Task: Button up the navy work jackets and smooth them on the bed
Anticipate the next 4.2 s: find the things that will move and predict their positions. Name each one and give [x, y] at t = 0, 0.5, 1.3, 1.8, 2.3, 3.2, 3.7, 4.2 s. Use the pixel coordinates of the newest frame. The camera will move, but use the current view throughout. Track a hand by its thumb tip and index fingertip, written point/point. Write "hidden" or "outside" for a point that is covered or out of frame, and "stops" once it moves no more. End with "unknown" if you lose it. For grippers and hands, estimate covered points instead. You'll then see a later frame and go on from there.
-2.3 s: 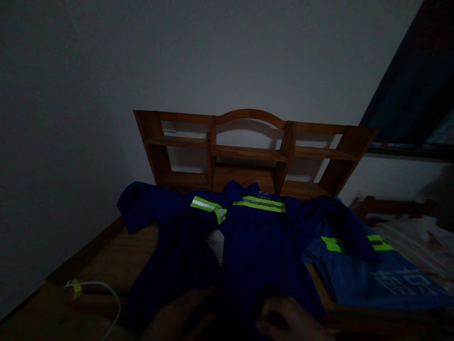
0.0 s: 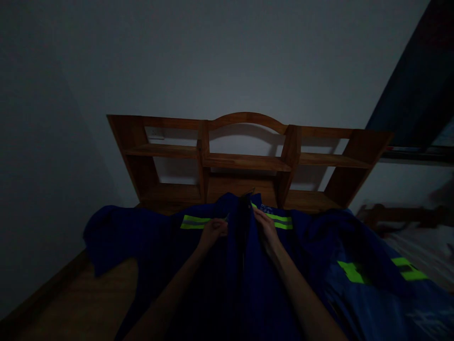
navy work jacket with reflective stripes: [231, 267] [229, 272] [231, 275] [229, 276] [229, 277] [231, 277] [231, 278] [234, 284]
left hand: [228, 224]/[225, 225] [229, 233]/[232, 229] [236, 228]/[233, 228] [232, 228]/[229, 230] [232, 230]/[228, 226] [235, 230]/[233, 225] [235, 229]/[236, 224] [239, 232]/[237, 235]
right hand: [254, 214]/[251, 208] [237, 230]/[232, 226] [239, 229]/[237, 230] [237, 231]/[235, 227] [237, 230]/[235, 231] [241, 226]/[240, 228] [242, 225]/[241, 229] [268, 261]/[264, 255]

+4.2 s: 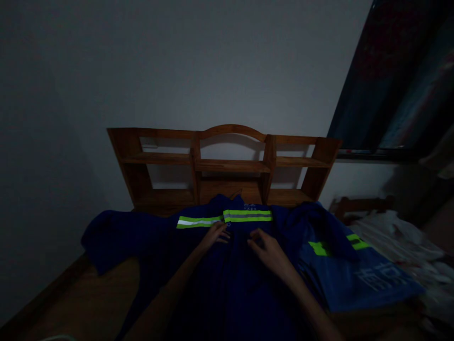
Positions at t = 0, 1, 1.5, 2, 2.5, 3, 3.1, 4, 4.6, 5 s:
navy work jacket with reflective stripes: [226, 267] [224, 280] [226, 281] [226, 281] [229, 281] [228, 285] [227, 284] [224, 281] stops
left hand: [228, 224]/[227, 228] [139, 262]/[140, 260] unknown
right hand: [250, 240]/[248, 237] [307, 249]/[306, 249] [316, 247]/[320, 241] [254, 317]/[252, 294] [254, 315]/[246, 294] [248, 277]/[241, 274] [244, 274]/[237, 272] [232, 270]/[223, 264] [234, 268]/[228, 266] [235, 268]/[228, 264]

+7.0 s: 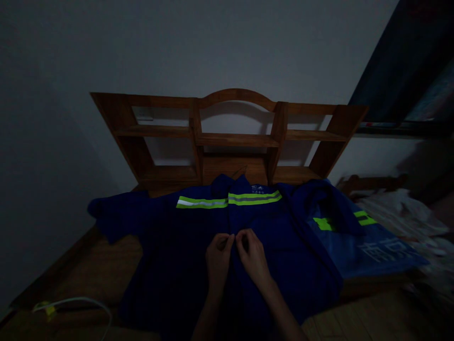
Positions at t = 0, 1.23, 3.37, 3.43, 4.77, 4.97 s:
left hand: [233, 237]/[231, 239] [231, 238]/[231, 240] [153, 297]/[144, 272] [150, 322]/[138, 292] unknown
right hand: [240, 238]/[239, 239] [240, 233]/[239, 239] [302, 265]/[301, 242] [311, 281]/[310, 256] [299, 297]/[286, 277] [254, 258]/[242, 250]

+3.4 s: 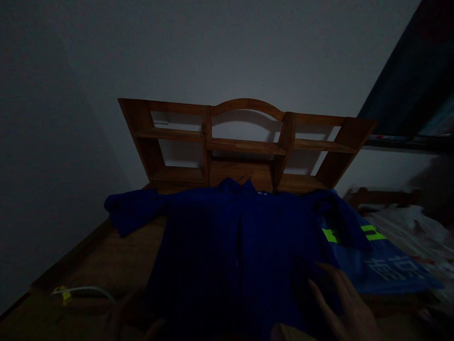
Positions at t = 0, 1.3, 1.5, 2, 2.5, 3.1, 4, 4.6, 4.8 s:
right hand: [314, 291]/[314, 265] [301, 306]/[288, 284] [257, 262]/[245, 253] [254, 256]/[244, 247] [251, 249]/[244, 246] [249, 249]/[246, 248] stops

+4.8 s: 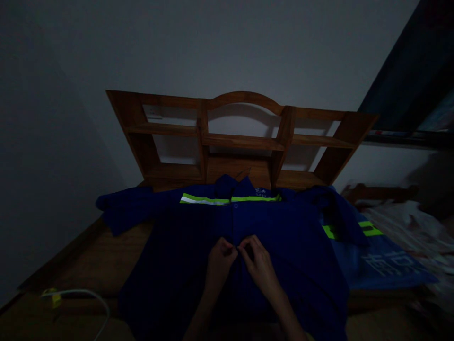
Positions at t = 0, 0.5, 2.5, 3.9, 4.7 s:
right hand: [244, 247]/[242, 249] [246, 247]/[242, 249] [303, 208]/[308, 199] [248, 255]/[235, 243] [242, 245]/[240, 246]

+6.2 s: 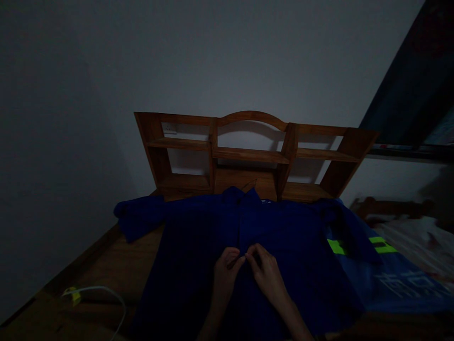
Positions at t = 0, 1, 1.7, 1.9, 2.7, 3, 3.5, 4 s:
left hand: [244, 258]/[240, 254] [246, 257]/[246, 260] [252, 283]/[253, 267] [256, 275]/[253, 280] [238, 303]/[239, 302] [247, 290]/[247, 295] [250, 293]/[253, 292] [249, 292]/[254, 292]
right hand: [251, 254]/[248, 256] [257, 306]/[250, 293] [260, 313]/[256, 295] [262, 311]/[258, 295] [266, 296]/[262, 294] [266, 297]/[258, 292] [265, 292]/[259, 292] [260, 289]/[260, 292]

